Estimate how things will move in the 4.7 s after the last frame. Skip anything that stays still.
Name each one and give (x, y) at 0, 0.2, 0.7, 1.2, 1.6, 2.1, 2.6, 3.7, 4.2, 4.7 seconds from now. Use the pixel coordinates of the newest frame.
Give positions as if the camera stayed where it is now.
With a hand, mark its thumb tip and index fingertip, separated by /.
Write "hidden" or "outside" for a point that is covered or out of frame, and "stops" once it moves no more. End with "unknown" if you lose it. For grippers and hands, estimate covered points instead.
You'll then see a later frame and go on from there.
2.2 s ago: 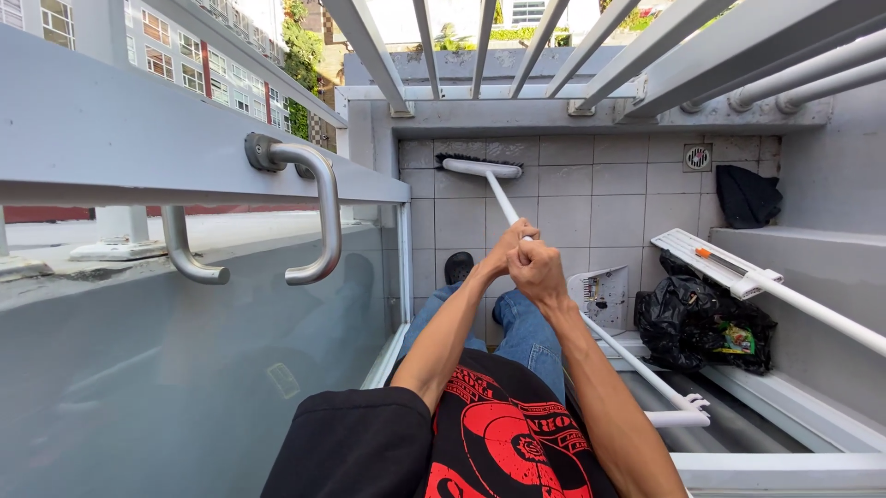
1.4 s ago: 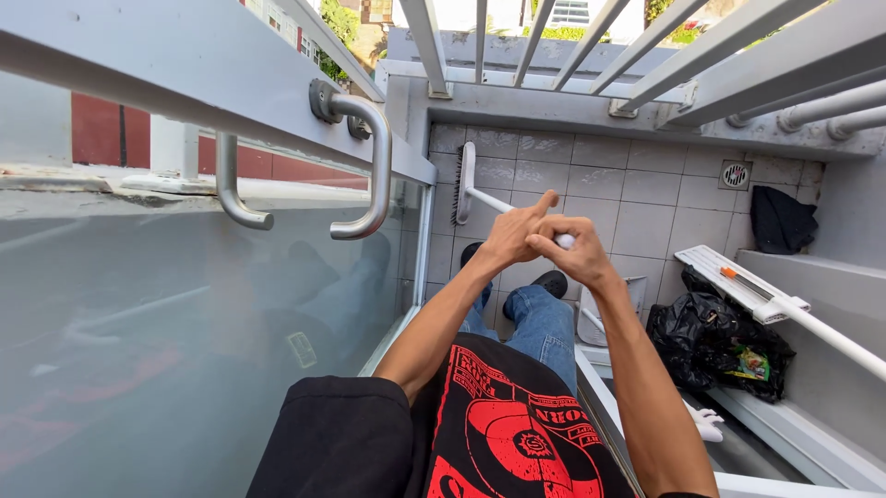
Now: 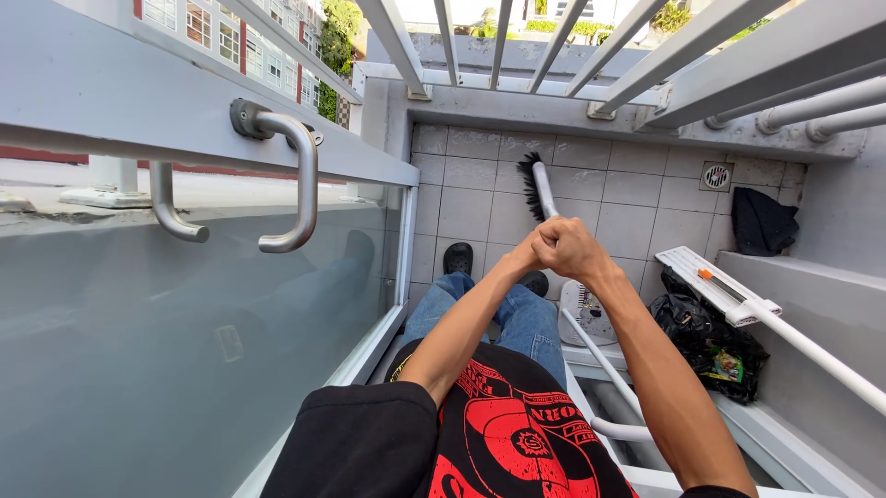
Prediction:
white long-handled broom with black bristles: (544, 196) (586, 194) (478, 187) (404, 200) (405, 195) (406, 193) (403, 193) (550, 206) (431, 198) (439, 180)
left hand: (571, 250)/(569, 242) (575, 248)/(574, 224) (522, 231)/(520, 220) (465, 226)/(461, 223) (463, 228)/(458, 227) (467, 227)/(460, 231) (464, 228)/(458, 230) (549, 249)/(553, 242) (487, 239)/(486, 233) (502, 232)/(497, 230)
right hand: (537, 238)/(557, 251) (530, 242)/(547, 252) (478, 243)/(498, 248) (426, 228)/(447, 237) (422, 230)/(444, 240) (428, 230)/(447, 244) (426, 233)/(448, 248) (494, 249)/(518, 260) (448, 244)/(469, 255) (468, 225)/(482, 241)

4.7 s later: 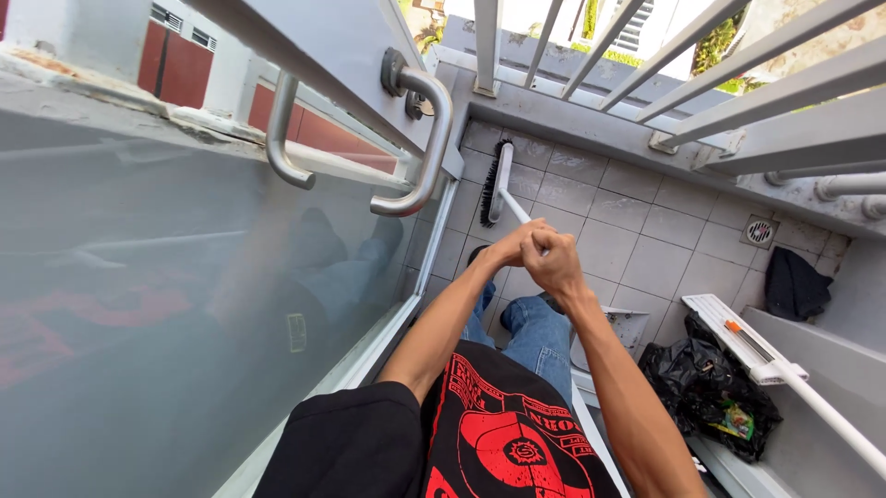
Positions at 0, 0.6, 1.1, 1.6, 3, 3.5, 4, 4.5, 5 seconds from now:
white long-handled broom with black bristles: (501, 187) (638, 239) (537, 211) (526, 182) (489, 183) (602, 214) (600, 214) (474, 205) (568, 217)
left hand: (548, 250)/(543, 247) (614, 273)/(617, 259) (561, 257)/(559, 251) (551, 243)/(542, 242) (550, 233)/(534, 243) (606, 264)/(599, 262) (620, 257)/(605, 257) (568, 237)/(559, 233) (649, 274)/(641, 266)
right hand: (527, 237)/(538, 256) (575, 255)/(591, 269) (534, 240)/(551, 256) (512, 230)/(528, 246) (512, 236)/(524, 256) (568, 240)/(579, 259) (583, 234)/(598, 257) (546, 226)/(564, 249) (641, 250)/(655, 278)

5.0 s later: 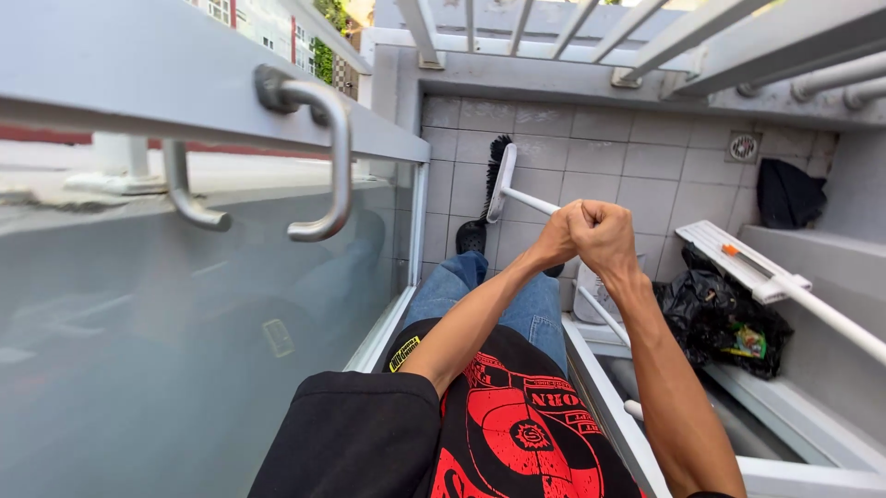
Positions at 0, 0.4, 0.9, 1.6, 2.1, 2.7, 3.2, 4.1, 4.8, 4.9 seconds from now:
white long-handled broom with black bristles: (503, 187) (613, 172) (516, 197) (402, 258) (501, 238) (545, 222) (389, 252) (506, 238) (429, 242) (407, 248)
left hand: (597, 227)/(588, 220) (654, 237)/(638, 233) (583, 239)/(571, 237) (493, 275)/(486, 268) (573, 269)/(568, 265) (567, 271)/(566, 261) (472, 281)/(462, 284) (551, 297)/(554, 289) (493, 283)/(484, 276) (481, 282)/(473, 275)
right hand: (575, 208)/(593, 234) (615, 225)/(634, 246) (550, 255)/(572, 264) (452, 285)/(475, 301) (535, 268)/(558, 282) (511, 280)/(537, 292) (430, 284)/(451, 299) (503, 314)/(525, 324) (447, 292)/(471, 309) (438, 288)/(464, 304)

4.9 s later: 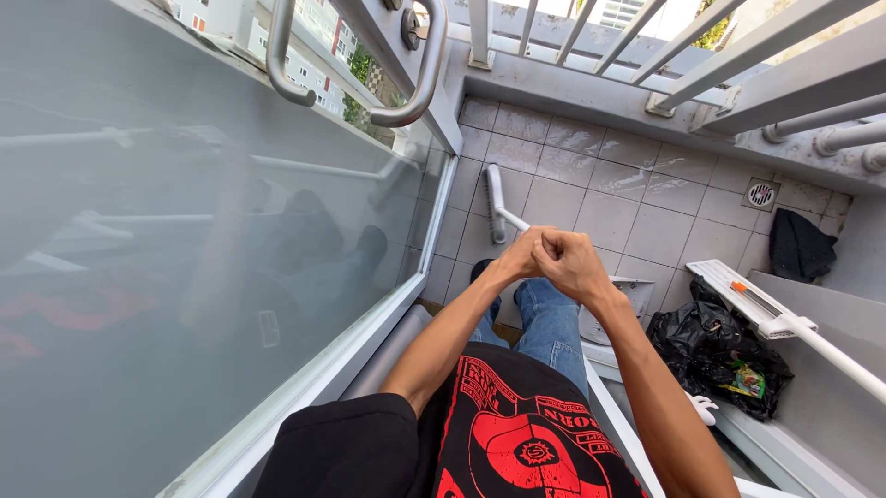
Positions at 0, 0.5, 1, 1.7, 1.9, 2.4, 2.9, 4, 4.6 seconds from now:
white long-handled broom with black bristles: (498, 208) (527, 209) (572, 215) (510, 198) (488, 198) (552, 206) (613, 212) (590, 213) (565, 202)
left hand: (560, 256)/(552, 249) (578, 268)/(572, 262) (626, 283)/(620, 269) (568, 248)/(563, 237) (547, 249)/(543, 241) (587, 264)/(590, 250) (607, 272)/(612, 261) (605, 269)/(600, 263) (591, 259)/(589, 253)
right hand: (535, 243)/(559, 263) (557, 244)/(573, 265) (607, 255)/(623, 276) (544, 250)/(557, 255) (519, 238)/(532, 250) (562, 245)/(566, 263) (572, 257)/(582, 273) (575, 252)/(576, 263) (561, 249)/(571, 269)

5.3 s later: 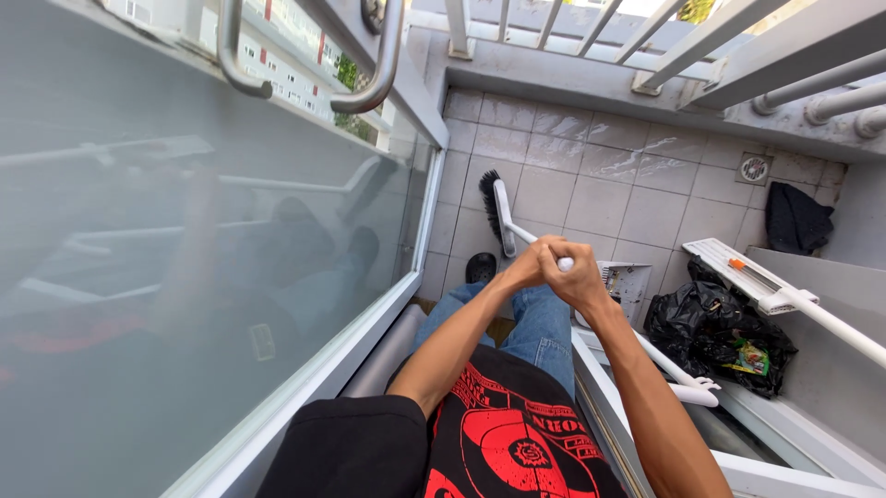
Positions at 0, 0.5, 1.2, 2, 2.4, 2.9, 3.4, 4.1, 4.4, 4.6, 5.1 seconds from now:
white long-handled broom with black bristles: (504, 219) (558, 225) (699, 205) (795, 154) (646, 197) (713, 222) (762, 241) (710, 242) (776, 259) (810, 269) (766, 290)
left hand: (569, 264)/(566, 258) (603, 270)/(601, 265) (677, 264)/(659, 265) (772, 248)/(753, 244) (687, 275)/(682, 266) (673, 303)/(646, 290) (701, 323)/(676, 306) (669, 310)/(647, 297) (690, 316)/(672, 301) (694, 326)/(682, 307) (725, 336)/(701, 320)
right hand: (542, 252)/(551, 273) (583, 249)/(586, 262) (638, 259)/(646, 272) (762, 233)/(766, 252) (742, 244)/(713, 265) (680, 281)/(674, 302) (700, 305)/(696, 326) (709, 303)/(696, 321) (722, 308)/(707, 329) (731, 317)/(714, 336) (769, 309)/(739, 320)

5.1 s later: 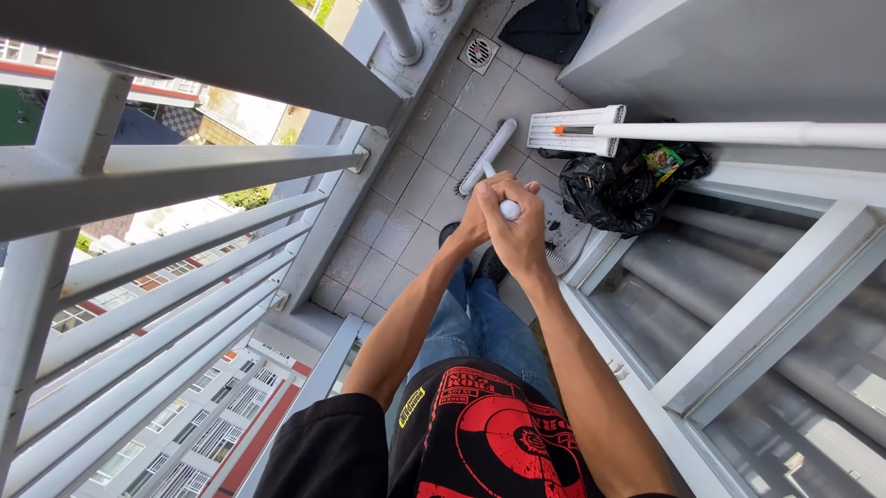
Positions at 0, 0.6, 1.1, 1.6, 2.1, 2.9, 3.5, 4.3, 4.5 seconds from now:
white long-handled broom with black bristles: (487, 160) (468, 132) (456, 117) (488, 173) (452, 118) (471, 180) (433, 154) (440, 166) (440, 169)
left hand: (531, 197)/(515, 204) (496, 181)/(471, 190) (505, 197)/(480, 201) (488, 217)/(479, 206) (483, 202)/(474, 191) (491, 227)/(488, 216) (514, 202)/(497, 211) (527, 200)/(516, 193) (524, 203)/(516, 200)
right hand: (482, 189)/(490, 209) (448, 185)/(459, 206) (462, 206)/(475, 229) (449, 189)/(460, 210) (453, 200)/(464, 218) (456, 212)/(468, 232) (478, 222)/(489, 243) (486, 212)/(500, 227) (487, 221)/(506, 236)

